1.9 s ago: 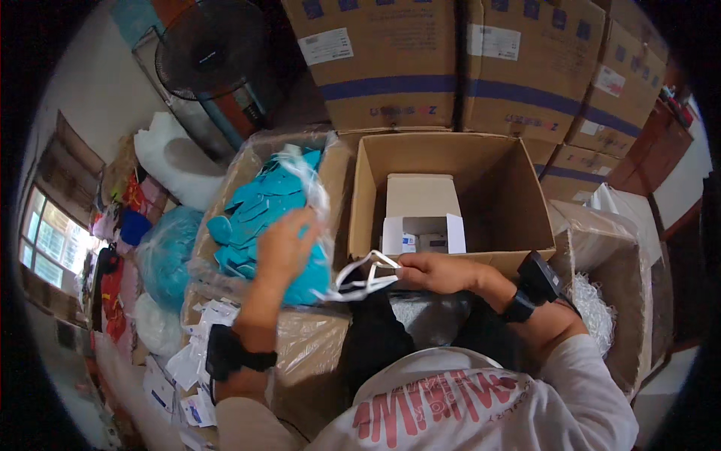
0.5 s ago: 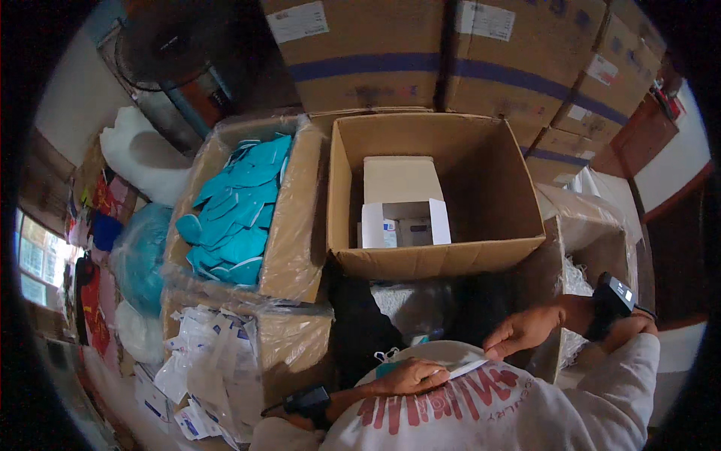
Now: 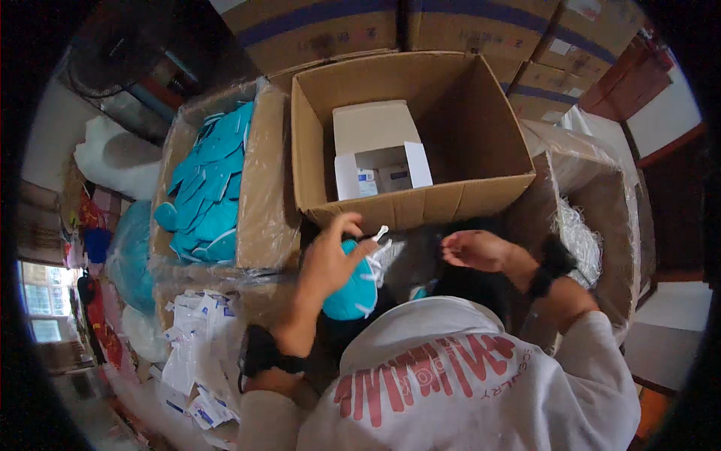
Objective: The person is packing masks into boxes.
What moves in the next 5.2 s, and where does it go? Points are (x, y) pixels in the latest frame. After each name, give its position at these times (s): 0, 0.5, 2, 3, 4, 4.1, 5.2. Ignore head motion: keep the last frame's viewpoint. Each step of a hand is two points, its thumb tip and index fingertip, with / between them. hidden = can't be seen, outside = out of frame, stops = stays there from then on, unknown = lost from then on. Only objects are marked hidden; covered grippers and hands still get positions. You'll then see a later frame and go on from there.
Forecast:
teal folded masks: (351, 288) (333, 272) (292, 208) (258, 230) (266, 218) (270, 216) (184, 198)
white elastic straps: (379, 250) (365, 279) (324, 256) (316, 233) (313, 217) (308, 225) (428, 149)
left hand: (372, 242)/(359, 223) (329, 216)/(332, 215) (228, 188)/(250, 185) (193, 217)/(216, 218) (212, 203)/(232, 202) (223, 198)/(241, 199) (146, 188)/(153, 193)
right hand: (453, 240)/(447, 244) (376, 239)/(363, 237) (304, 224)/(306, 199) (317, 220)/(306, 224) (309, 241)/(311, 232) (298, 248)/(298, 239) (422, 171)/(417, 177)

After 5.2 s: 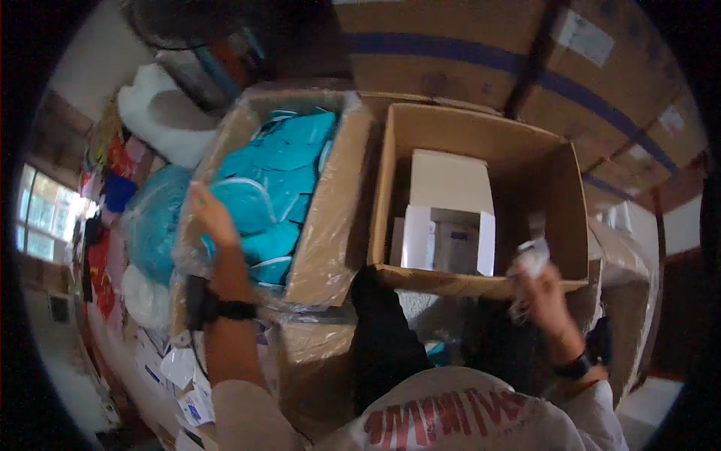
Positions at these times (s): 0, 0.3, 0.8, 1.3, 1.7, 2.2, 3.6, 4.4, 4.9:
teal folded masks: (240, 206) (255, 169) hidden hidden hidden hidden hidden hidden hidden
white elastic straps: (531, 259) (665, 276) hidden hidden hidden hidden hidden hidden hidden
white printed mask pouch: hidden hidden hidden hidden hidden hidden (490, 330) (412, 412) (415, 391)
small white open box: (449, 212) (449, 212) (449, 212) (449, 212) (451, 220) (459, 225) (427, 202) stops
left hand: (198, 184)/(203, 188) (204, 173)/(211, 178) (322, 203)/(316, 192) (412, 248)/(410, 239) (409, 254)/(407, 247) (400, 250)/(399, 246) (454, 290)/(446, 277) (411, 327)/(411, 325) (368, 290)/(368, 282)
right hand: (519, 280)/(512, 282) (666, 276)/(661, 266) (625, 294)/(622, 296) (436, 274)/(439, 271) (439, 260)/(442, 258) (445, 257)/(447, 257) (503, 294)/(501, 284) (443, 382)/(448, 371) (450, 394)/(455, 381)

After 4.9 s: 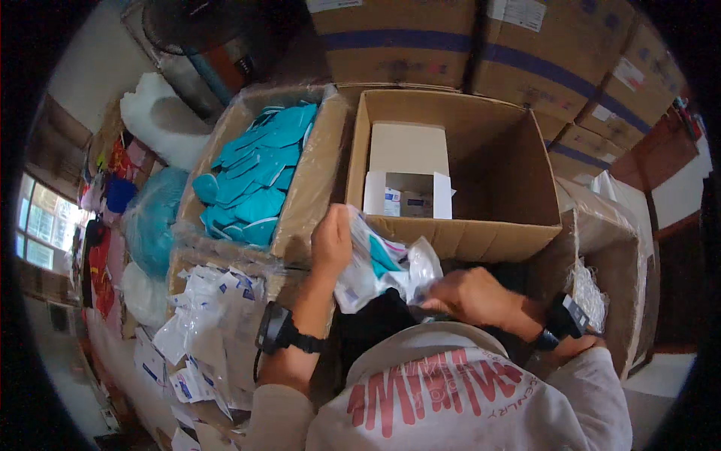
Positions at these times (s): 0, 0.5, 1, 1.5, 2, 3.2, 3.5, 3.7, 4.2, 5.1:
white printed mask pouch: (383, 268) (387, 273) (383, 254) (357, 309) (382, 298) (201, 305) (217, 310) stops
teal folded masks: (381, 256) (386, 260) (499, 138) (422, 295) (438, 289) (468, 138) (423, 181) (412, 189) (368, 205) (408, 247)
left hand: (346, 215)/(347, 212) (357, 224)/(357, 219) (315, 235)/(317, 229) (342, 236)/(344, 231) (361, 245)/(363, 239) (245, 325)/(244, 320) (282, 336)/(280, 333) (266, 328)/(266, 327) (361, 211)/(365, 203) (397, 239)/(400, 231)
right hand: (431, 309)/(435, 298) (396, 259)/(403, 252) (518, 132)/(512, 107) (389, 260)/(381, 251) (398, 260)/(397, 256) (495, 140)/(485, 135) (448, 177)/(436, 174) (440, 185)/(425, 184) (469, 207)/(460, 207) (434, 240)/(433, 228)

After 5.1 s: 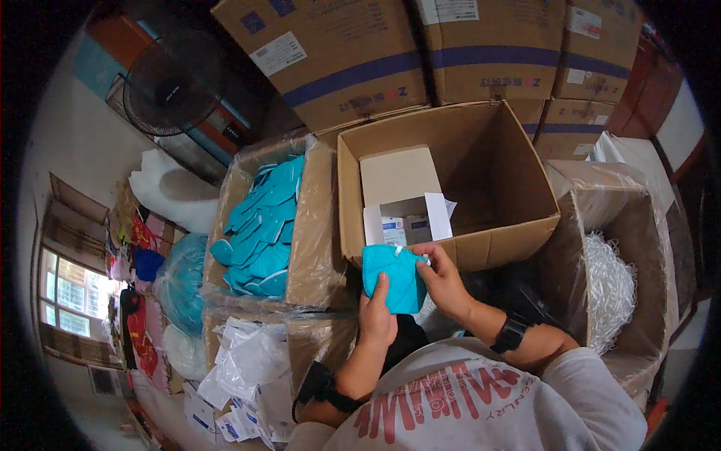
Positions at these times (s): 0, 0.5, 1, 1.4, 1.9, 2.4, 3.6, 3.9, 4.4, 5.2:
teal folded masks: (393, 277) (382, 289) (383, 300) (315, 301) (378, 356) (402, 377) (383, 376) (369, 351) (341, 299) (287, 262)
white elastic straps: hidden hidden hidden (375, 281) (388, 309) (442, 369) (412, 346) (470, 365) (372, 315) (352, 280)
left hand: (379, 274)/(385, 264) (371, 283)/(367, 268) (375, 246)/(371, 251) (311, 246)/(314, 255) (374, 312)/(390, 302) (421, 385)/(421, 380) (414, 350)/(410, 354) (431, 393)/(440, 382) (295, 229)/(311, 237) (239, 204)/(253, 216)
right hand: (418, 265)/(415, 254) (401, 278)/(398, 259) (386, 298)/(392, 289) (438, 274)/(438, 290) (408, 318)/(412, 327) (462, 364)/(473, 364) (430, 354)/(441, 354) (507, 347)/(519, 352) (449, 232)/(449, 246) (397, 286)/(385, 318)

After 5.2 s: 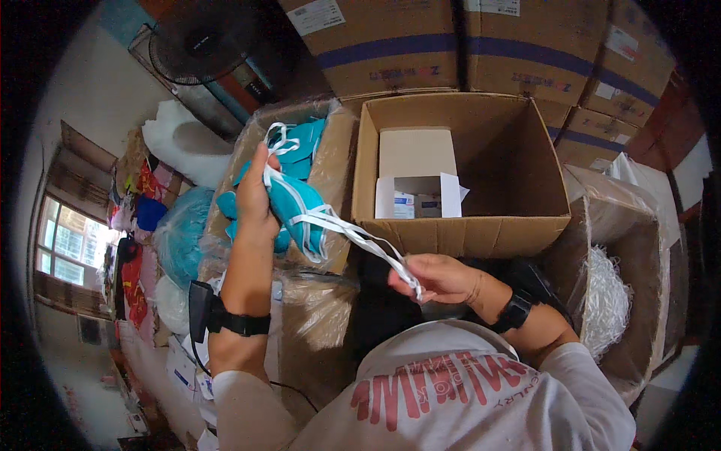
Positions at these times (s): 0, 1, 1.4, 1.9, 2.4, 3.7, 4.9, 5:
teal folded masks: (299, 212) (372, 353) (370, 342) (368, 329) (365, 316) (308, 251) (294, 213) (286, 216)
white elastic straps: (363, 239) (408, 320) (461, 347) (431, 356) (391, 291) (350, 255) (485, 194) (519, 189)
left hand: (259, 146)/(271, 161) (414, 331)/(422, 335) (427, 364)/(424, 361) (422, 373)/(419, 364) (394, 283)/(386, 276) (266, 226)/(285, 230) (250, 207)/(271, 208) (243, 209)/(265, 209)
right hand: (407, 252)/(389, 283) (422, 336)/(424, 331) (514, 333)/(527, 336) (544, 325)/(556, 331) (455, 278)/(451, 283) (340, 299)/(350, 298) (403, 309)/(402, 302) (432, 296)/(430, 290)

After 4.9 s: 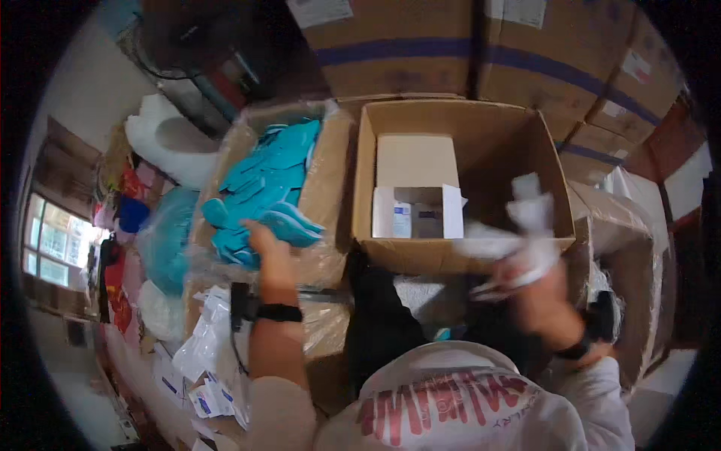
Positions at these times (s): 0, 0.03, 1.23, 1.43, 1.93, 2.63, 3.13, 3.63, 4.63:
white elastic straps: (520, 237) (553, 231) hidden hidden hidden hidden hidden hidden hidden
white printed mask pouch: hidden hidden hidden hidden (412, 208) (425, 258) (403, 340) (385, 311) (386, 319)
teal folded mask: hidden hidden hidden hidden hidden hidden hidden (363, 281) (431, 315)
left hand: (241, 218)/(263, 218) (233, 220)/(256, 218) (380, 232)/(380, 224) (378, 229)/(379, 224) (377, 216)/(376, 213) (422, 241)/(418, 233) (403, 289)/(401, 294) (328, 242)/(330, 250) (325, 265)/(328, 262)
right hand: (430, 357)/(426, 346) (458, 341)/(453, 331) (401, 229)/(399, 221) (404, 229)/(402, 218) (425, 208)/(418, 200) (449, 241)/(449, 235) (433, 314)/(435, 308) (445, 333)/(449, 319) (393, 280)/(393, 267)

